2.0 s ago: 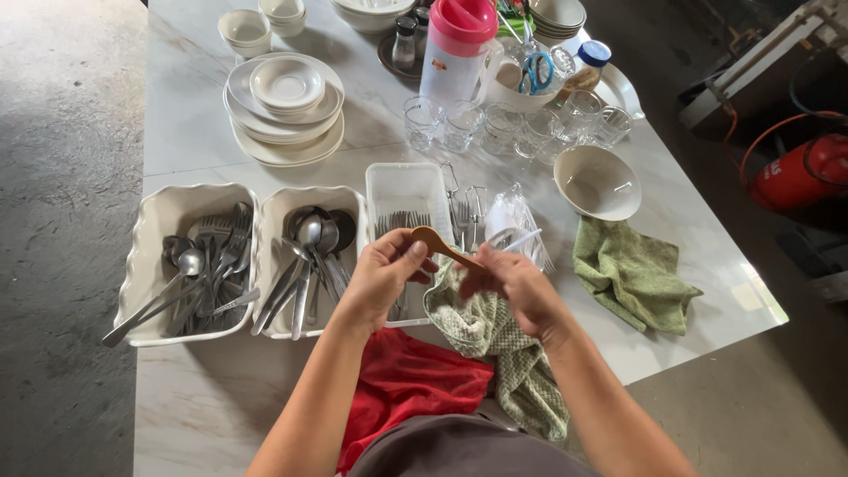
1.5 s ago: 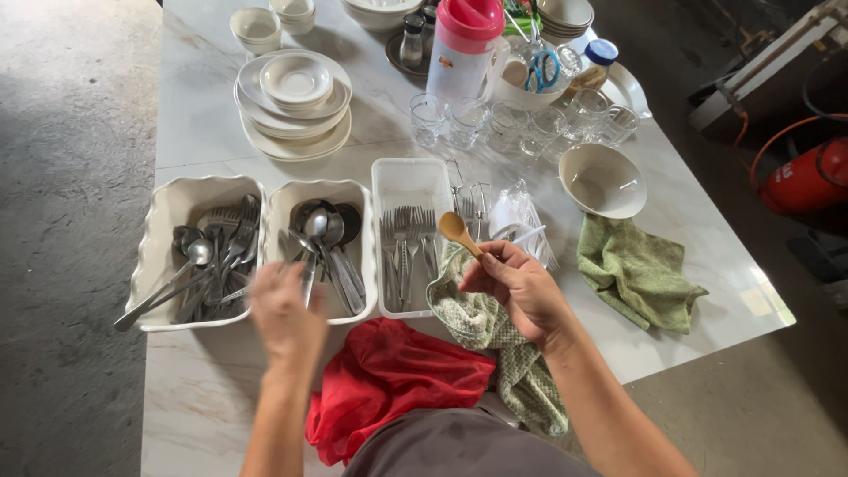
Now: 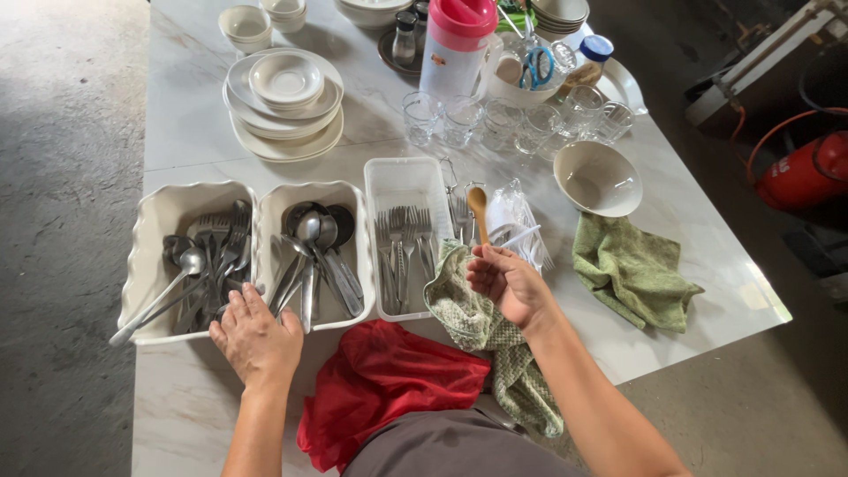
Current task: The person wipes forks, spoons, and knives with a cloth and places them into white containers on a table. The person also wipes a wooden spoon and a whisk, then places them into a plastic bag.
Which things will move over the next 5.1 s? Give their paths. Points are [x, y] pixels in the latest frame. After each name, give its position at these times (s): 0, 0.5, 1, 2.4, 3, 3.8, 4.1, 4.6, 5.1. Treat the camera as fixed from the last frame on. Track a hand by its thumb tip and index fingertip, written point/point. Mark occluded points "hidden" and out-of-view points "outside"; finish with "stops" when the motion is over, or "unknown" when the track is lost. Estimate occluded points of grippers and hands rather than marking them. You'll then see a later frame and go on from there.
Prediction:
green and white checked cloth: [485, 325] [485, 325] [500, 307] [484, 301] [465, 303] [493, 281] [506, 280] [493, 262] [480, 293]
small wooden spoon: [481, 220] [533, 232] [510, 265] stops
metal forks: hidden hidden [434, 264] [452, 293] [450, 221] [399, 244] [424, 241] [428, 215] [422, 241]
left hand: [286, 313]/[243, 286] [287, 310]/[232, 285] [425, 272]/[431, 261] [439, 320]/[437, 330] [434, 302]/[451, 308] [411, 259]/[408, 262] [432, 257]/[430, 257] [423, 237]/[425, 241] [424, 270]/[428, 274]
right hand: [487, 247]/[478, 252] [538, 248]/[531, 250] [454, 301]/[464, 274] [499, 227]/[485, 213] [456, 263]/[446, 260] [525, 230]/[502, 233] [552, 260]/[547, 247] [507, 221]/[499, 221] [464, 242]/[457, 235]

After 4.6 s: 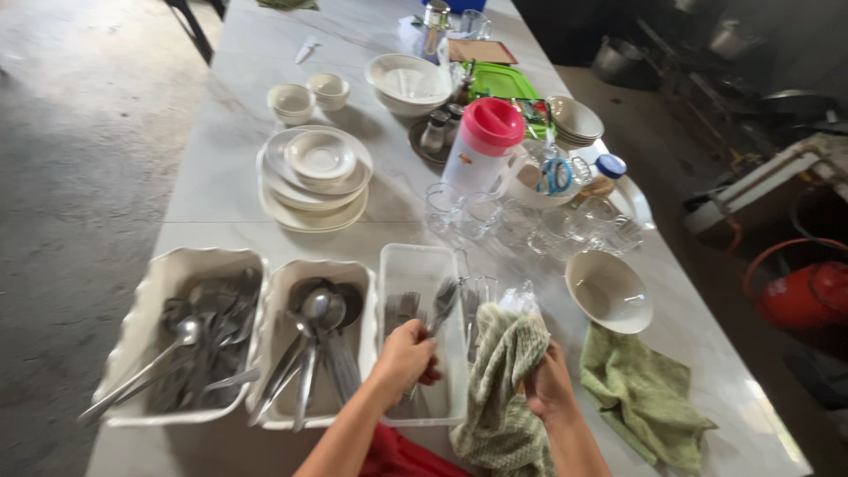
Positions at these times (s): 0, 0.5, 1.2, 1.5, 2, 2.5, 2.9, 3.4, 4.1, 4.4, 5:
green and white checked cloth: [504, 384] [481, 413] [478, 405] [454, 404] [460, 399] [463, 410] [477, 405] [517, 400] [514, 403] [465, 388] [458, 391]
metal forks: [439, 315] [425, 339] [436, 341] [443, 335] [453, 325] [230, 332] [196, 353] stops
metal forks: hidden hidden hidden hidden hidden hidden hidden [422, 352] [421, 294] [428, 308] [445, 339]
left hand: [432, 340]/[433, 344] [431, 384]/[434, 388] [433, 390]/[427, 391] [419, 375]/[419, 373] [430, 408]/[436, 425] [243, 376]/[248, 381] [307, 369]/[291, 383] [421, 370]/[418, 366] [433, 310]/[416, 297] [428, 367]/[426, 364] [424, 383]/[428, 385]
right hand: [518, 334]/[509, 331] [474, 354]/[468, 346] [507, 314]/[493, 309] [460, 349]/[439, 350] [466, 343]/[433, 364] [475, 363]/[443, 368] [498, 361]/[465, 356] [562, 346]/[536, 333] [551, 357]/[521, 344] [490, 362]/[463, 359] [469, 359]/[450, 359]

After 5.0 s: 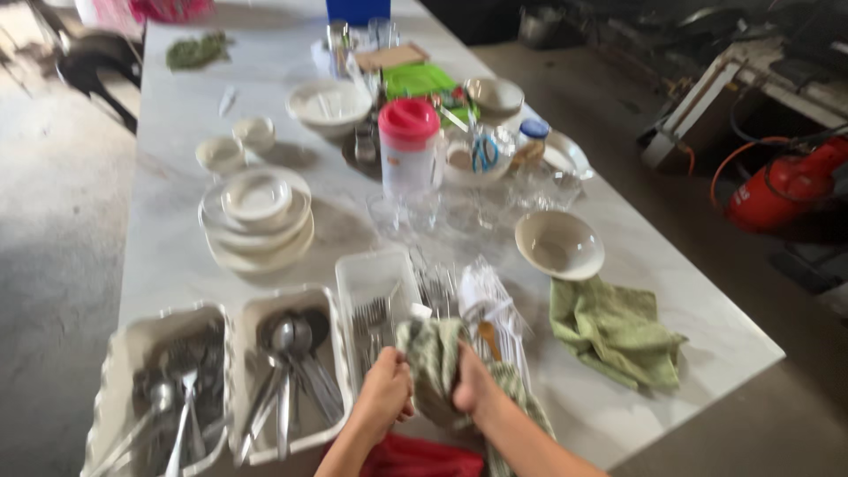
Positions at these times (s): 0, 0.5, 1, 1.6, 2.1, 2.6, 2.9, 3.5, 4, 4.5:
green and white checked cloth: [437, 368] [459, 364] [422, 371] [418, 399] [445, 381] [439, 381] [437, 380] [445, 358] [468, 348] [437, 368]
metal forks: [415, 325] [385, 347] [416, 297] [254, 404] [179, 402] stops
metal forks: hidden hidden hidden hidden hidden [383, 332] [378, 335] [389, 352] [403, 374] [414, 358]
left hand: [402, 370]/[407, 371] [382, 373]/[394, 373] [404, 374]/[419, 392] [241, 418]/[256, 416] [364, 371]/[359, 380] [392, 368]/[388, 351] [391, 366]/[387, 353] [425, 390]/[423, 373] [400, 380]/[417, 389] [412, 378]/[427, 392]
right hand: [441, 336]/[422, 342] [449, 311]/[435, 314] [421, 342]/[411, 344] [413, 352]/[396, 366] [446, 337]/[428, 346] [434, 344]/[424, 349] [431, 344]/[423, 348] [443, 317]/[431, 325] [483, 289]/[458, 297] [425, 330]/[421, 319]

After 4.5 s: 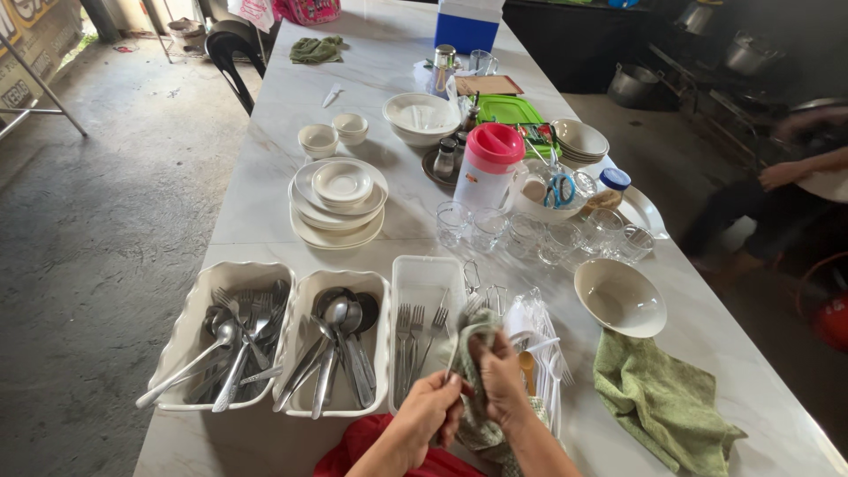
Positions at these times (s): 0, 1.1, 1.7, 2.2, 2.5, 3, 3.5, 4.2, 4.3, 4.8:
green and white checked cloth: [477, 378] [477, 389] [469, 385] [470, 380] [466, 372] [451, 338] [461, 347] [442, 356] [427, 360] [473, 381]
metal forks: [454, 364] [265, 322] [240, 356] [240, 356] [240, 356] [240, 356] [240, 356] [240, 356] [240, 356] hidden
metal forks: hidden hidden [415, 338] [427, 336] [436, 332] [437, 325] [438, 317] [437, 317] [383, 287] [224, 345]
left hand: [455, 377]/[466, 393] [281, 351]/[273, 361] [434, 383]/[432, 369] [431, 361]/[427, 354] [436, 354]/[425, 345] [447, 364]/[445, 353] [431, 345]/[427, 353] [414, 358]/[423, 364] [378, 332]/[385, 342] [221, 365]/[204, 384]
right hand: [474, 339]/[472, 328] [486, 349]/[464, 353] [490, 356]/[467, 357] [491, 351]/[473, 353] [487, 348]/[468, 348] [455, 328]/[450, 320] [473, 321]/[458, 328] [448, 329]/[438, 337] [440, 342]/[425, 344] [495, 349]/[474, 352]

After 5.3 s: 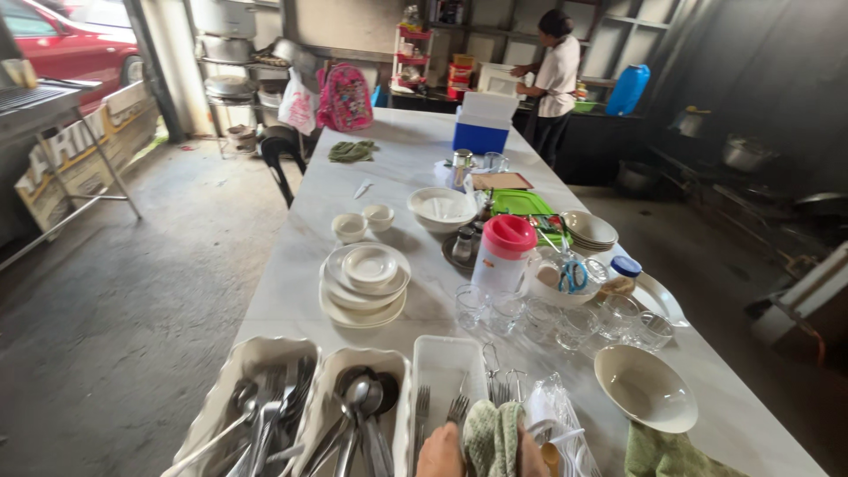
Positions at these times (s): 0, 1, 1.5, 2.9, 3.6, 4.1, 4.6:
green and white checked cloth: [492, 437] [460, 429] [519, 451] outside outside [476, 450] [455, 454]
metal forks: [454, 417] [476, 406] [433, 431] [459, 448] [406, 392] [468, 458] [446, 411]
left hand: [449, 442]/[451, 432] [457, 442]/[453, 441] [428, 455]/[423, 452] [464, 433]/[475, 447] [407, 385]/[426, 397] [462, 470]/outside [435, 438]/[446, 448]
right hand: [508, 409]/[482, 409] [487, 405]/[464, 411] [529, 379]/[503, 387] outside [506, 422]/[482, 437] [480, 407]/[472, 415] [458, 420]/[440, 434]

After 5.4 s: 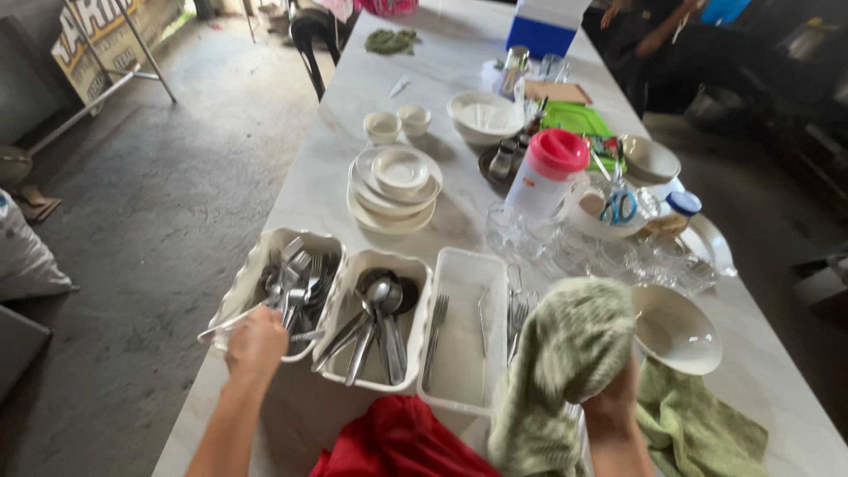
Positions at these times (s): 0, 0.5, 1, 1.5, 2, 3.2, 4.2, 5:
green and white checked cloth: [563, 371] [526, 335] [511, 328] [504, 329] [508, 348] [517, 330] [493, 321] [451, 349]
metal forks: [435, 338] [446, 275] [455, 310] [466, 318] [483, 330] [484, 284] [505, 288] [400, 284]
left hand: [277, 314]/[273, 319] [465, 310]/[466, 295] [459, 331]/[451, 313] [485, 312]/[484, 328] [488, 327]/[475, 332] [464, 309]/[460, 329] [469, 331]/[469, 349] [403, 307]/[402, 314]
right hand: [613, 323]/[562, 313] [545, 330]/[523, 328] [516, 296]/[504, 294] [507, 297]/[500, 293] [516, 291]/[506, 291] [535, 294]/[510, 292] [499, 292]/[477, 294] [455, 332]/[440, 334]

